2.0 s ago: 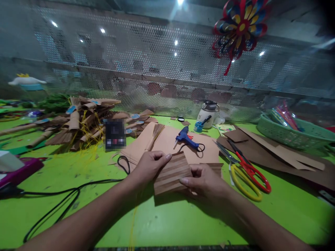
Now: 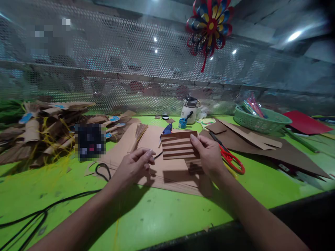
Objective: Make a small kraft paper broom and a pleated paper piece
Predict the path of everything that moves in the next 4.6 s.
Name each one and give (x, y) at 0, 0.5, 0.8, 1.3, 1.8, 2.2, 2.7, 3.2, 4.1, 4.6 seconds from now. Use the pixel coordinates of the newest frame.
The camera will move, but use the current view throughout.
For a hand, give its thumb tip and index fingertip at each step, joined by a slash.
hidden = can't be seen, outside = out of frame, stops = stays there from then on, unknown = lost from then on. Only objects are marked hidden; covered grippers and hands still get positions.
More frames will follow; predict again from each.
pleated brown kraft paper piece: (180, 146) (166, 157) (165, 159) (163, 157) (168, 161) (168, 156) (158, 163) (164, 176) (159, 170) (158, 169)
left hand: (155, 153)/(155, 157) (166, 167)/(165, 163) (167, 173)/(164, 166) (166, 171)/(162, 161) (167, 175)/(166, 161) (158, 157)/(162, 159) (157, 160)/(165, 159) (160, 166)/(166, 168) (157, 164)/(165, 156) (155, 159)/(161, 153)
right hand: (192, 138)/(191, 146) (177, 148)/(179, 159) (179, 147)/(182, 160) (199, 131)/(189, 144) unknown

